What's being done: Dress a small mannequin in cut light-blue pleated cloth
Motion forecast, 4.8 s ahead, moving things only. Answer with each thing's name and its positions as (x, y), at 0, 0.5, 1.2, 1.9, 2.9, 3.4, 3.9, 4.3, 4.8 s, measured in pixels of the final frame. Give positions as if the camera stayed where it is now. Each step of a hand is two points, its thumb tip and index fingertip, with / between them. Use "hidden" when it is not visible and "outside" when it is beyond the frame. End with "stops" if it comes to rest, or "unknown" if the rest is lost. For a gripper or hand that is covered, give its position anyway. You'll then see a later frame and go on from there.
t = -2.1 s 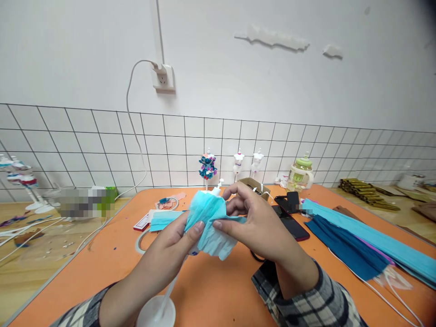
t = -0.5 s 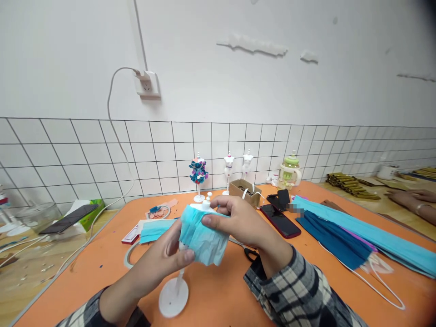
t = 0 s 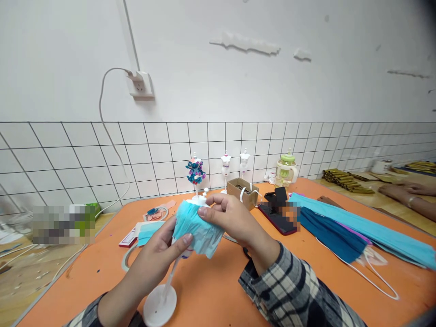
small white mannequin on a round-base stand: (187, 242) (176, 239) (175, 235) (173, 241) (174, 243) stops
cut light-blue pleated cloth: (198, 228) (188, 218) (190, 222) (190, 223) (192, 224) (195, 228) (192, 224) (192, 221) (191, 220)
left hand: (194, 231)/(197, 216) (183, 218)/(188, 215) (186, 223)/(185, 221) (185, 221)/(186, 221) (186, 224)/(187, 224) (192, 228)/(194, 226) (188, 224)/(190, 222) (191, 227)/(193, 223) (191, 226)/(193, 228)
right hand: (194, 211)/(201, 211) (192, 217)/(199, 211) (197, 221)/(202, 225) (199, 232)/(202, 237) (198, 225)/(203, 235) (202, 213)/(214, 233) (195, 241)/(197, 246) (196, 234)/(202, 244) (195, 229)/(205, 241)

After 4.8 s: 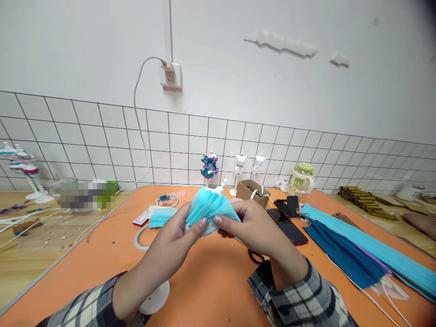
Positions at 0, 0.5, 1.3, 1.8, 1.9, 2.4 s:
left hand: (211, 216)/(210, 218) (207, 211)/(206, 211) (210, 214)/(210, 209) (208, 217)/(211, 208) (208, 218)/(212, 210) (210, 219)/(214, 214)
right hand: (214, 219)/(221, 233) (220, 211)/(229, 195) (221, 213)/(219, 214) (222, 207)/(226, 194) (223, 207)/(225, 196) (226, 206)/(221, 194)

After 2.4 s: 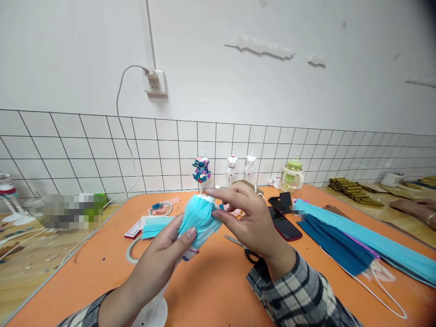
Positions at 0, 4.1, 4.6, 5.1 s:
small white mannequin on a round-base stand: (189, 240) (184, 282) (184, 283) (178, 290)
cut light-blue pleated cloth: (200, 220) hidden hidden (193, 292)
right hand: (215, 210)/(209, 199) (214, 272)/(214, 277) (213, 274)/(213, 278) (213, 292)/(212, 288)

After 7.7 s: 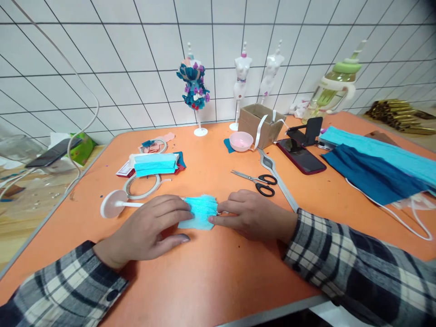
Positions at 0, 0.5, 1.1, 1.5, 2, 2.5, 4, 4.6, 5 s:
small white mannequin on a round-base stand: (178, 211) (180, 210) (175, 220) (175, 227) (177, 228) (177, 230) (174, 227) stops
cut light-blue pleated cloth: (199, 212) (202, 212) (194, 204) (194, 215) (200, 219) (201, 222) (201, 221) (195, 222) (193, 224)
left hand: (188, 233)/(193, 220) (188, 212)/(196, 212) (170, 222)/(179, 213) (193, 224)/(195, 216) (193, 216)/(192, 218) (189, 216)/(189, 222) (188, 237)/(190, 216) (178, 234)/(195, 233) (189, 239)/(199, 228)
right hand: (225, 220)/(212, 221) (226, 217)/(214, 218) (225, 209)/(215, 196) (224, 223)/(210, 204) (211, 212)/(209, 213) (211, 216)/(208, 210) (213, 234)/(209, 203) (216, 227)/(193, 213) (219, 227)/(196, 206)

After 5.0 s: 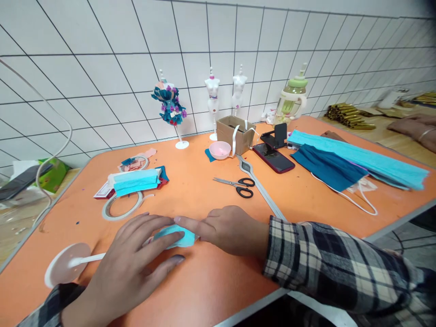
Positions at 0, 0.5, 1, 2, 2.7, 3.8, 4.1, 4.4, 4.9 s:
small white mannequin on a round-base stand: (154, 243) (155, 250) (140, 255) (113, 216) (147, 194) (147, 187) (150, 183) (164, 172) (167, 169)
cut light-blue pleated cloth: (176, 236) (182, 244) (168, 245) (130, 199) (149, 175) (141, 166) (149, 162) (164, 151) (161, 144)
left hand: (174, 251)/(182, 239) (169, 252)/(186, 250) (159, 261)/(163, 217) (140, 202)/(145, 135) (138, 145)/(145, 145) (149, 160)/(142, 139) (155, 162)/(135, 118) (176, 166)/(171, 146) (169, 154)/(169, 155)
right hand: (203, 235)/(179, 218) (194, 244)/(195, 219) (200, 235)/(203, 230) (124, 150)/(96, 151) (147, 158)/(144, 144) (149, 144)/(152, 136) (142, 154)/(146, 130) (154, 136)/(164, 118) (159, 150)/(165, 116)

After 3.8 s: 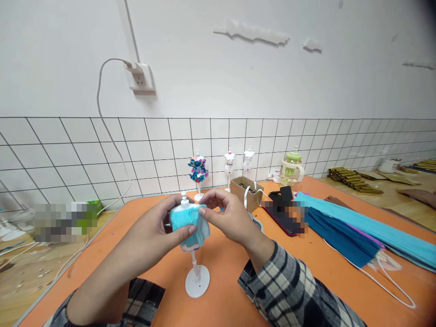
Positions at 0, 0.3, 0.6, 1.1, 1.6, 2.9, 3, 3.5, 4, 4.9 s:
small white mannequin on a round-base stand: (191, 242) (194, 239) (200, 229) (202, 227) (201, 230) (193, 218) (193, 218) (199, 221) (201, 219) (197, 224)
cut light-blue pleated cloth: (190, 224) (196, 222) (202, 212) (201, 207) (202, 211) (191, 203) (191, 203) (201, 207) (202, 208) (198, 214)
left hand: (197, 222)/(191, 203) (200, 223)/(191, 191) (209, 225)/(204, 207) (207, 217)/(204, 214) (205, 220)/(205, 216) (199, 203)/(194, 197) (199, 203)/(194, 197) (204, 209)/(203, 201) (211, 215)/(207, 206) (198, 204)/(195, 191)
right hand: (198, 211)/(200, 204) (194, 217)/(197, 200) (201, 205)/(205, 190) (201, 213)/(204, 187) (203, 223)/(202, 190) (192, 223)/(193, 222) (191, 225)/(194, 224) (206, 204)/(208, 180) (207, 199)/(208, 183) (205, 202)/(207, 204)

